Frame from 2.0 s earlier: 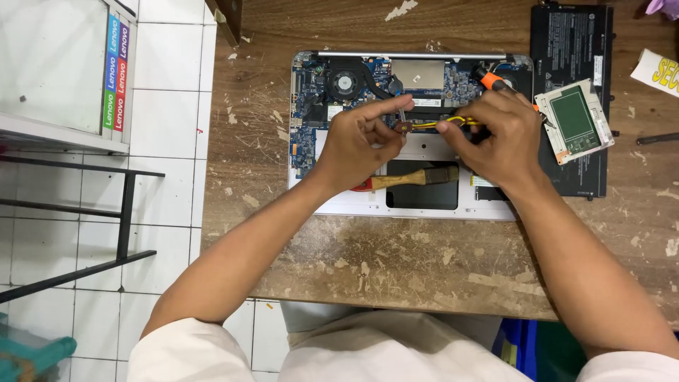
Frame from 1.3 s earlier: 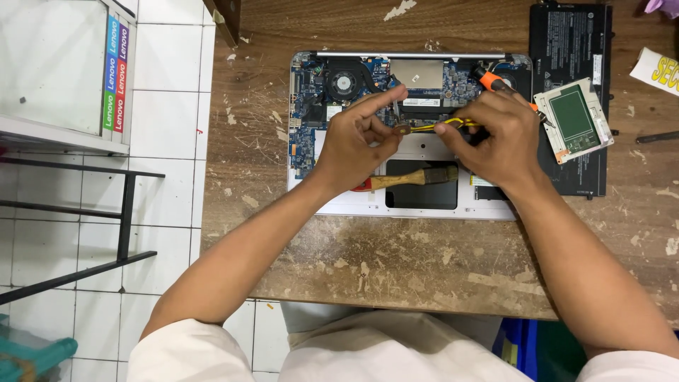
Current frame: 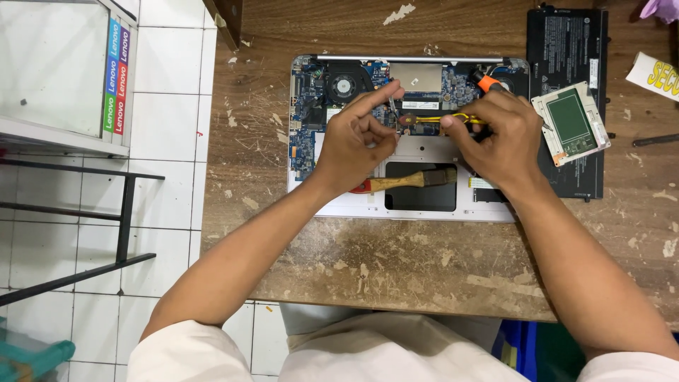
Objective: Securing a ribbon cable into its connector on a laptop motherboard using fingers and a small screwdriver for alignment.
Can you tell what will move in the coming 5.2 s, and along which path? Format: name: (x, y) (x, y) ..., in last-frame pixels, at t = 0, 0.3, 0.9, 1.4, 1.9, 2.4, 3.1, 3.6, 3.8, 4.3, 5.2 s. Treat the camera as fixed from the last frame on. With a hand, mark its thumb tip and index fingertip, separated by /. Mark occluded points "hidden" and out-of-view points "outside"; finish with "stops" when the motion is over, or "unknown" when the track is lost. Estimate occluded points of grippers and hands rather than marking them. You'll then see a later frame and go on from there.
small white ribbon cable: (394, 109) (395, 110) (402, 131) (402, 132) (402, 131) (407, 117) (402, 149) stops
left hand: (393, 141)/(397, 83) (393, 142)/(401, 87) (393, 147)/(407, 95) (392, 149)/(410, 98) (392, 149)/(409, 100) (395, 148)/(410, 100) (406, 139)/(398, 130) (406, 137)/(387, 124) stops

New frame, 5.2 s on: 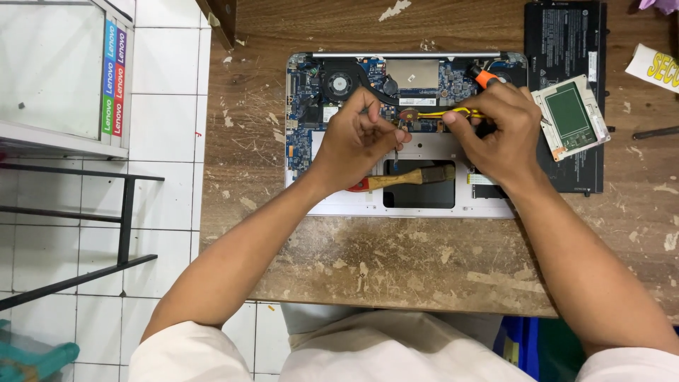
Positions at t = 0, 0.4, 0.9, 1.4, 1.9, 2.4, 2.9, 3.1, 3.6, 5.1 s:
left hand: (404, 134)/(383, 122) (403, 134)/(383, 122) (403, 134)/(382, 122) (402, 135)/(380, 123) (401, 131)/(381, 122) (401, 131)/(381, 122) (401, 131)/(381, 122) (404, 136)/(384, 127) (402, 133)/(382, 125) (410, 144)/(408, 124)
right hand: (444, 109)/(458, 113) (444, 107)/(459, 112) (443, 109)/(458, 114) (448, 105)/(462, 110) (439, 112)/(454, 114) (443, 111)/(458, 115) (447, 111)/(461, 118) (441, 113)/(456, 118) (452, 102)/(463, 110) (460, 119)/(459, 114)

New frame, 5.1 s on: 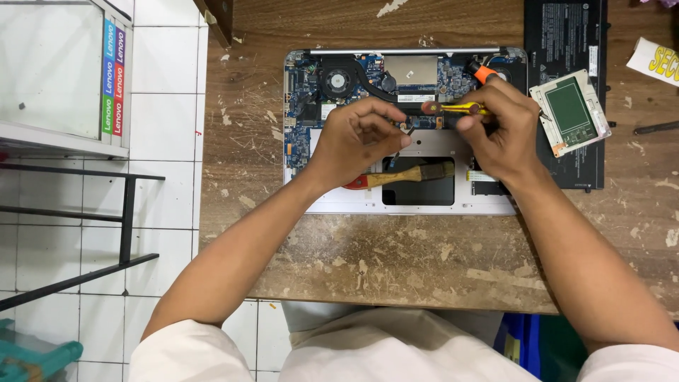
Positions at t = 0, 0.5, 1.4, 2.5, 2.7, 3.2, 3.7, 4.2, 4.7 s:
yellow toothbrush: (469, 107) (454, 154) (463, 111) (447, 103) (447, 104) (454, 107) stops
small white ribbon cable: (404, 136) (419, 139) (399, 110) (393, 115) (393, 115) (408, 136) (421, 146) (409, 134) (403, 133)
left hand: (408, 142)/(405, 121) (415, 151)/(417, 141) (399, 121)/(401, 106) (397, 121)/(399, 112) (399, 121)/(400, 117) (406, 135)/(408, 129) (414, 144)/(416, 137) (385, 125)/(396, 121) (391, 126)/(381, 130)
right hand: (458, 116)/(457, 110) (422, 137)/(419, 136) (447, 102)/(451, 118) (443, 107)/(457, 101) (443, 106)/(456, 101) (413, 145)/(407, 135) (417, 156)/(426, 147) (425, 136)/(418, 147) (409, 141)/(409, 149)

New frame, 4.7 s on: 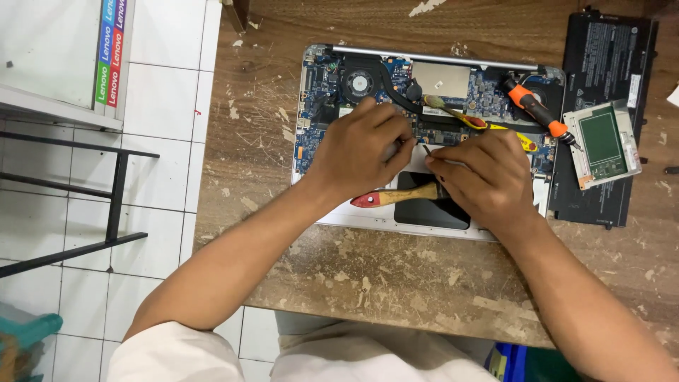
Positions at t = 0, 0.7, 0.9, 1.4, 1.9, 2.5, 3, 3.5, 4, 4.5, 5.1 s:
small white ribbon cable: (428, 151) (424, 148) (424, 148) (423, 147) (421, 149) (419, 150) (419, 149) (419, 151) (419, 151) (418, 151) (410, 156)
right hand: (434, 160)/(432, 168) (430, 167)/(427, 167) (429, 166)/(427, 166) (428, 159)/(425, 162) (428, 145)/(422, 153) (425, 143)/(421, 152) (423, 146)/(421, 152) (423, 149)/(422, 154) (423, 148)/(426, 154) (423, 148)/(426, 152) (414, 162)/(418, 153)

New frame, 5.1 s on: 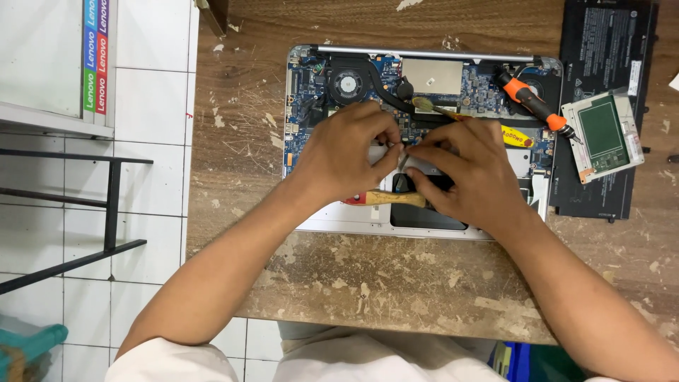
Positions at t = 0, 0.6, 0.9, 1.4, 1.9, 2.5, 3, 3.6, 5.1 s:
small white ribbon cable: (403, 159) (402, 163) (402, 162) (403, 158) (402, 158) (402, 161) (404, 159) (434, 164) (418, 150)
left hand: (395, 147)/(391, 148) (392, 167)/(393, 153) (394, 175)/(397, 151) (400, 172)/(396, 147) (397, 170)/(394, 147) (393, 173)/(395, 151) (389, 174)/(399, 150) (400, 151)/(402, 146) (409, 145)/(405, 151)
right hand: (408, 166)/(411, 155) (408, 171)/(410, 156) (408, 171)/(410, 155) (411, 172)/(410, 160) (409, 172)/(406, 164) (409, 174)/(408, 166) (406, 171)/(407, 169) (432, 161)/(431, 156) (421, 163)/(417, 157)

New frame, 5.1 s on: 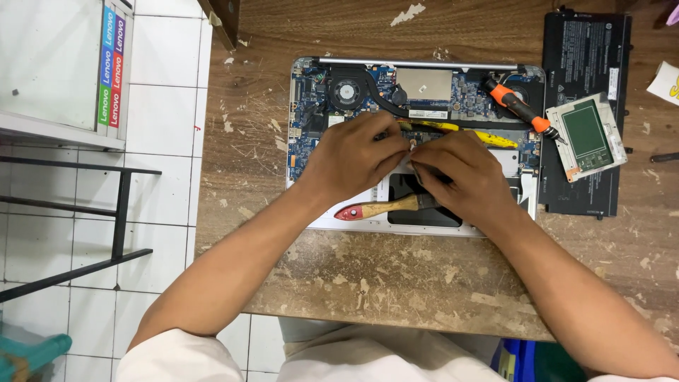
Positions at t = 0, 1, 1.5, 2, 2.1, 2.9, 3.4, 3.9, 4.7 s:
left hand: (404, 146)/(400, 151) (397, 143)/(396, 146) (397, 146)/(397, 145) (395, 145)/(403, 133) (393, 144)/(403, 132) (390, 148)/(398, 149) (389, 145)/(399, 140) stops

